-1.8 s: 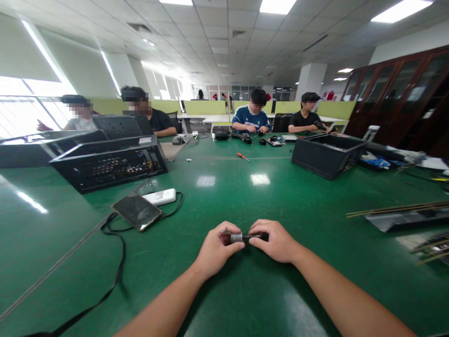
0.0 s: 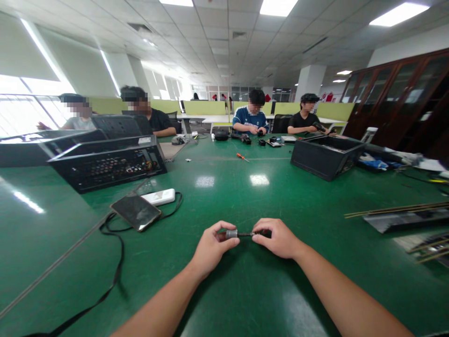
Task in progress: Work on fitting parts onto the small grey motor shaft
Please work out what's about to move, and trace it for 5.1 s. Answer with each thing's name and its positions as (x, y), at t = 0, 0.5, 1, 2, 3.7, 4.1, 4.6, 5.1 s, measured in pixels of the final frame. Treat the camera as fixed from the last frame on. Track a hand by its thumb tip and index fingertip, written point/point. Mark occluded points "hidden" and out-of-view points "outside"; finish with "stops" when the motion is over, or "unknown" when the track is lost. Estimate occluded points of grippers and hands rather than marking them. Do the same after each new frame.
small grey motor with shaft: (232, 234) (231, 232) (230, 233) (230, 232) hidden hidden hidden (191, 292)
small dark ring: (253, 234) (253, 234) (254, 234) (275, 216) hidden hidden hidden hidden
right hand: (255, 238)/(251, 238) (255, 238)/(252, 239) (255, 237)/(252, 238) (276, 211)/(275, 219) outside/(62, 333) outside/(72, 323) outside/(75, 332) (230, 233)/(219, 239)

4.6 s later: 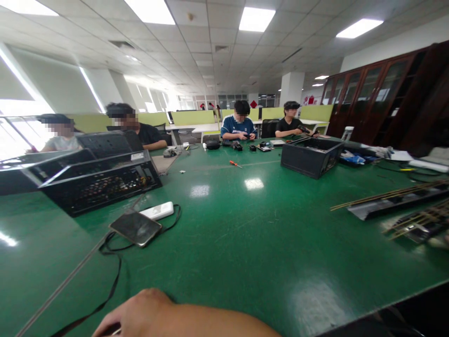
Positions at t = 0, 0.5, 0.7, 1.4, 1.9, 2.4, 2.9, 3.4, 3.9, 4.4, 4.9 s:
small grey motor with shaft: hidden (203, 292) (239, 241) (239, 242) (240, 242) (240, 241) (239, 240) (239, 240) (238, 239) stops
right hand: outside (232, 237)/(222, 244) (259, 217)/(251, 225) (251, 246)/(245, 239) (251, 244)/(246, 242) (251, 244)/(248, 242) (252, 243)/(249, 242) (253, 242)/(250, 241) stops

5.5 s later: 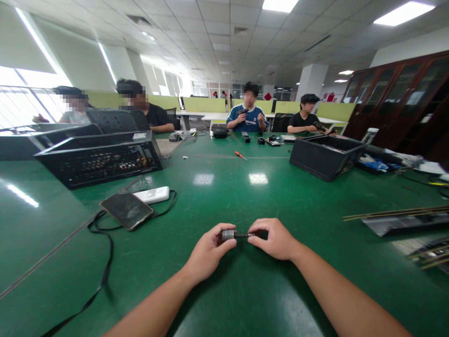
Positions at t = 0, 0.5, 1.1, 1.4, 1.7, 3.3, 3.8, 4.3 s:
small grey motor with shaft: (228, 235) (228, 234) (227, 233) (227, 233) (227, 233) hidden hidden (128, 295)
small dark ring: (248, 235) (249, 235) (251, 234) (253, 233) (262, 225) hidden hidden hidden
right hand: (250, 239)/(248, 238) (252, 239)/(249, 238) (253, 239)/(250, 238) (255, 238)/(252, 237) (265, 229)/(263, 229) outside unknown

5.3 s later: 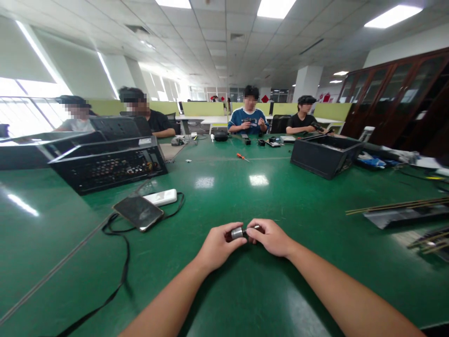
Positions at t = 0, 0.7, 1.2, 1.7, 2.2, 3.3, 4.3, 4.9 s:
small dark ring: (246, 232) (245, 231) (245, 231) (245, 231) (246, 230) (248, 229) (249, 226) (253, 225)

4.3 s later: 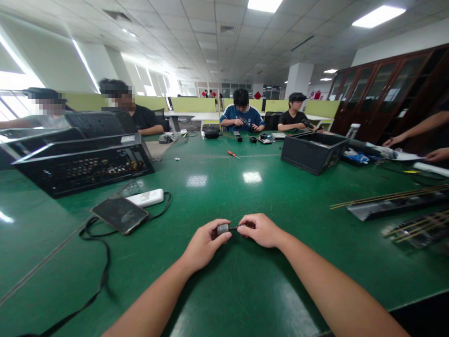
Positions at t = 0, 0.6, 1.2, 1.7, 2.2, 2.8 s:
small dark ring: (238, 227) (241, 226) (244, 225) (245, 224) (248, 223) (270, 216)
right hand: (239, 231)/(239, 233) (242, 228)/(242, 232) (244, 227)/(244, 230) (246, 226)/(246, 230) (248, 224)/(249, 228) (271, 214)/(271, 217)

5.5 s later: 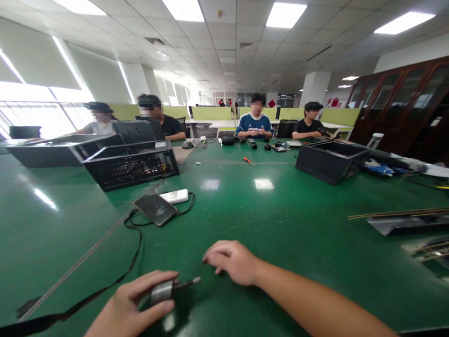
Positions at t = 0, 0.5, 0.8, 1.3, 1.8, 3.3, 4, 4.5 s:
small grey motor with shaft: (163, 291) (242, 230) (244, 232) (246, 234) (245, 234) (244, 233) stops
left hand: (172, 303)/(175, 280) (250, 236)/(248, 224) (251, 239)/(250, 227) (252, 243)/(252, 229) (252, 242)/(252, 229) (250, 240)/(250, 229) stops
right hand: (205, 258)/(201, 265) (259, 230)/(255, 225) (257, 241)/(251, 230) (256, 240)/(253, 236) (257, 240)/(254, 236) (259, 239)/(256, 235) (260, 237)/(258, 235) (262, 236)/(260, 233)

